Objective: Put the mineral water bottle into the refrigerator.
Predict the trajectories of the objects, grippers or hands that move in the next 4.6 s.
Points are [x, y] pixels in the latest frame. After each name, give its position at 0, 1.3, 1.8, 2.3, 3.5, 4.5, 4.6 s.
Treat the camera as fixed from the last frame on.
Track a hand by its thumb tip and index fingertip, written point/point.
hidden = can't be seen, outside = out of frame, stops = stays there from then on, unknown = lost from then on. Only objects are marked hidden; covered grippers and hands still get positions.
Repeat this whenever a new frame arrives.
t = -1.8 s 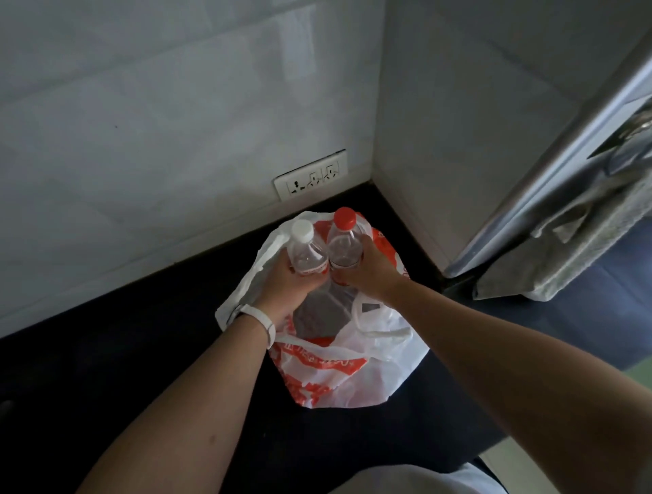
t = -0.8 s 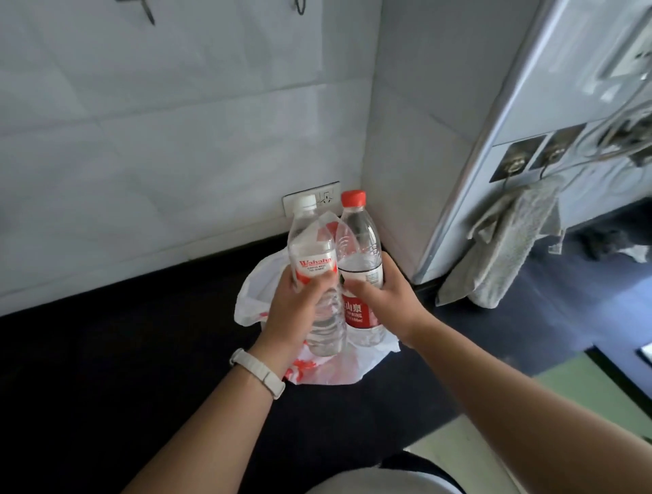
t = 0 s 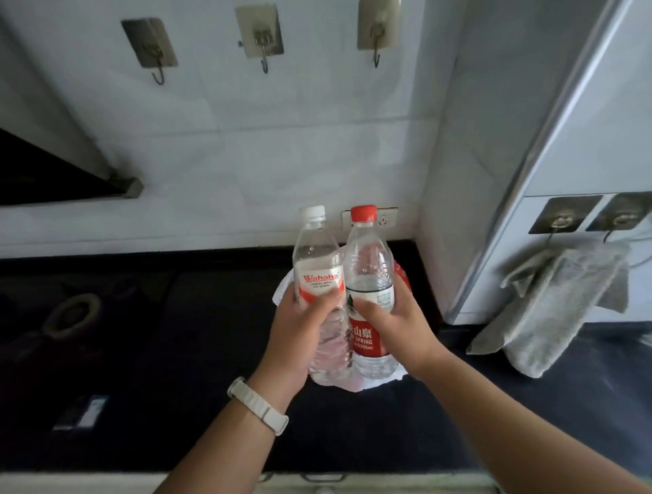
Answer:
red-capped water bottle: [370, 292] outside hidden hidden hidden hidden hidden
right hand: [352, 301]/[356, 273] outside unknown

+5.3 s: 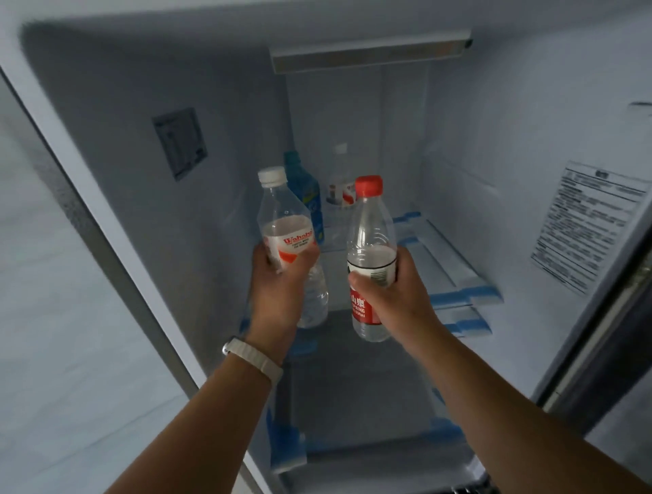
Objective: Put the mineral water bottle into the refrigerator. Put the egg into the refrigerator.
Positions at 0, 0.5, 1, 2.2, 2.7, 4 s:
white-capped Wahaha water bottle: [292, 250] [299, 229] [301, 215] [300, 213] [300, 213] hidden
red-capped water bottle: [372, 261] [360, 232] [350, 212] [347, 210] [347, 210] hidden
left hand: [312, 247]/[291, 235] [323, 235]/[297, 221] [324, 224]/[299, 209] [322, 283]/[310, 261] [326, 364]/[323, 336] unknown
right hand: [350, 277]/[371, 252] [339, 248]/[360, 225] [333, 229]/[352, 211] [354, 270]/[359, 250] [369, 347]/[362, 312] unknown

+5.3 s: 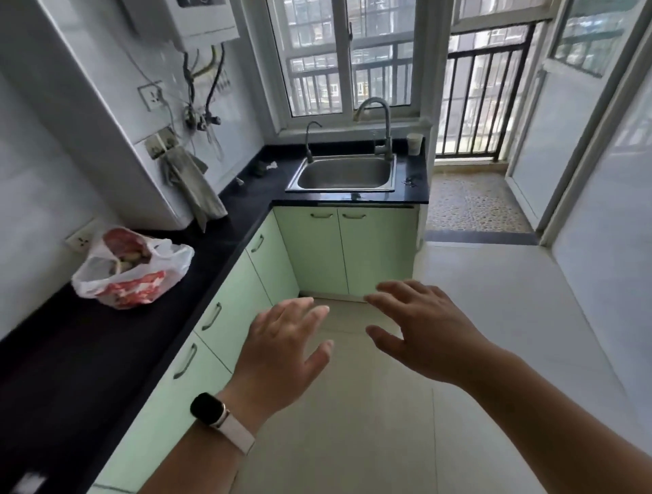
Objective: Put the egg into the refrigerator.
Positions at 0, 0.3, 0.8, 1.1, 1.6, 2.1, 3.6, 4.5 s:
light brown egg: hidden hidden [120, 268] [120, 268] [120, 268] [120, 268] [123, 267] [132, 274]
left hand: [327, 342]/[321, 313] [265, 331]/[256, 310] [191, 303]/[187, 293] [150, 282]/[148, 274] [124, 278]/[121, 272] [138, 253]/[129, 249] [125, 262]/[122, 259] [133, 265]/[129, 262]
right hand: [368, 326]/[363, 296] [306, 312]/[300, 285] [216, 280]/[215, 264] [172, 262]/[173, 248] [139, 254]/[144, 248] [142, 230]/[143, 232] [127, 257]/[127, 254] [133, 264]/[133, 261]

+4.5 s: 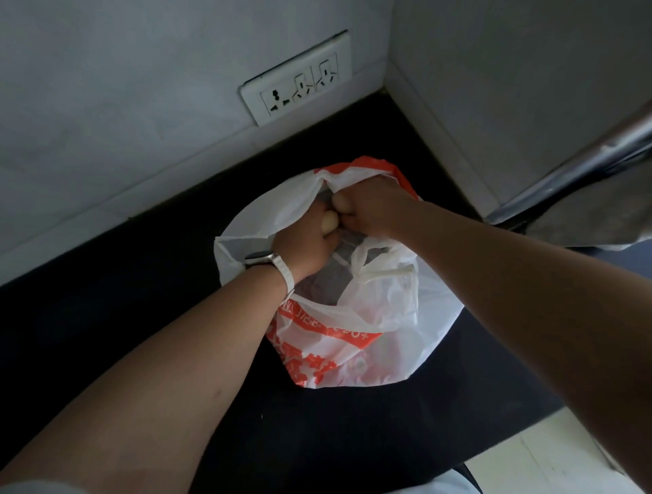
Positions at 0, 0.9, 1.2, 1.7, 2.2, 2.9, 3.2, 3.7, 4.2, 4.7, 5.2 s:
light brown egg: [328, 221] [318, 281] [307, 330] [418, 365] outside outside hidden hidden hidden hidden hidden
light brown egg: [343, 203] [374, 255] [395, 301] [561, 370] outside outside hidden hidden hidden hidden hidden
left hand: [340, 229]/[338, 210] [340, 295]/[329, 285] [340, 350]/[327, 332] [503, 401]/[465, 367] outside outside unknown
right hand: [341, 220]/[345, 216] [354, 284]/[362, 248] [372, 329]/[373, 303] [529, 409]/[532, 385] outside outside unknown

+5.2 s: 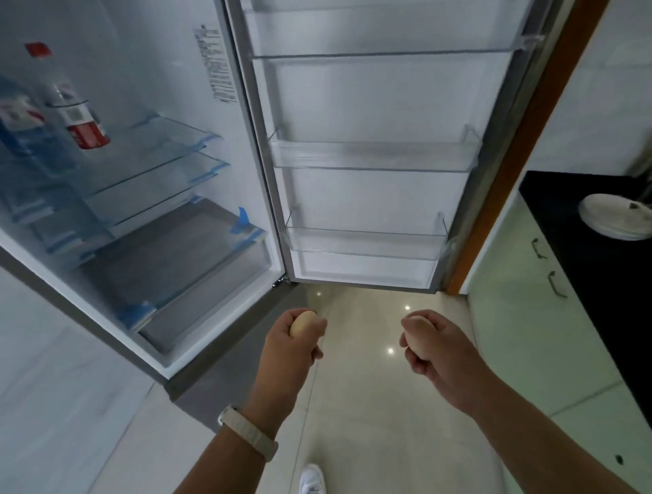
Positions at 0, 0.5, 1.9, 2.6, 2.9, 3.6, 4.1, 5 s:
light brown egg: [305, 325] [286, 249] [334, 229] [339, 241] [335, 237] [327, 230] stops
light brown egg: [418, 332] [377, 264] [354, 227] [356, 238] [360, 238] [368, 229] stops
left hand: [321, 322]/[320, 317] [295, 241]/[296, 239] [339, 225]/[335, 224] [337, 240]/[337, 240] [338, 236]/[339, 231] [339, 218]/[341, 210] [341, 217]/[344, 210] [374, 279]/[393, 274]
right hand: [402, 326]/[400, 330] [365, 247]/[362, 251] [346, 228]/[353, 225] [351, 243]/[356, 237] [355, 236]/[360, 234] [369, 224]/[371, 220] [365, 221]/[372, 219] [396, 301]/[419, 309]

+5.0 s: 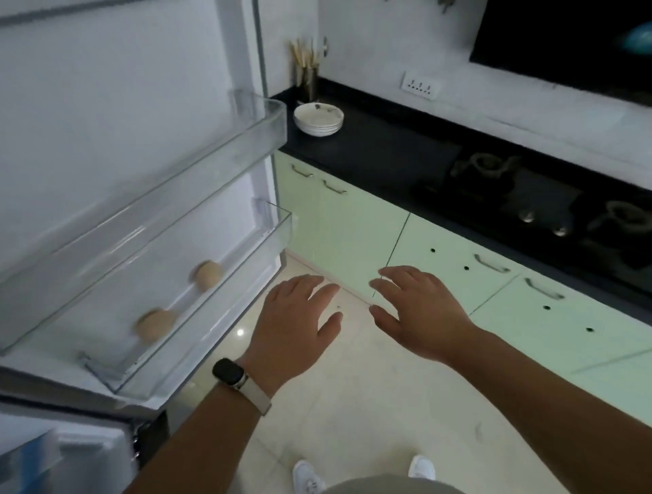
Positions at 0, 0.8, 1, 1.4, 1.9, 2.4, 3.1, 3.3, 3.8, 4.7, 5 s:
left hand: [335, 313]/[330, 290] outside outside outside outside outside outside outside outside outside outside
right hand: [376, 309]/[377, 293] outside outside outside outside outside outside outside outside outside outside

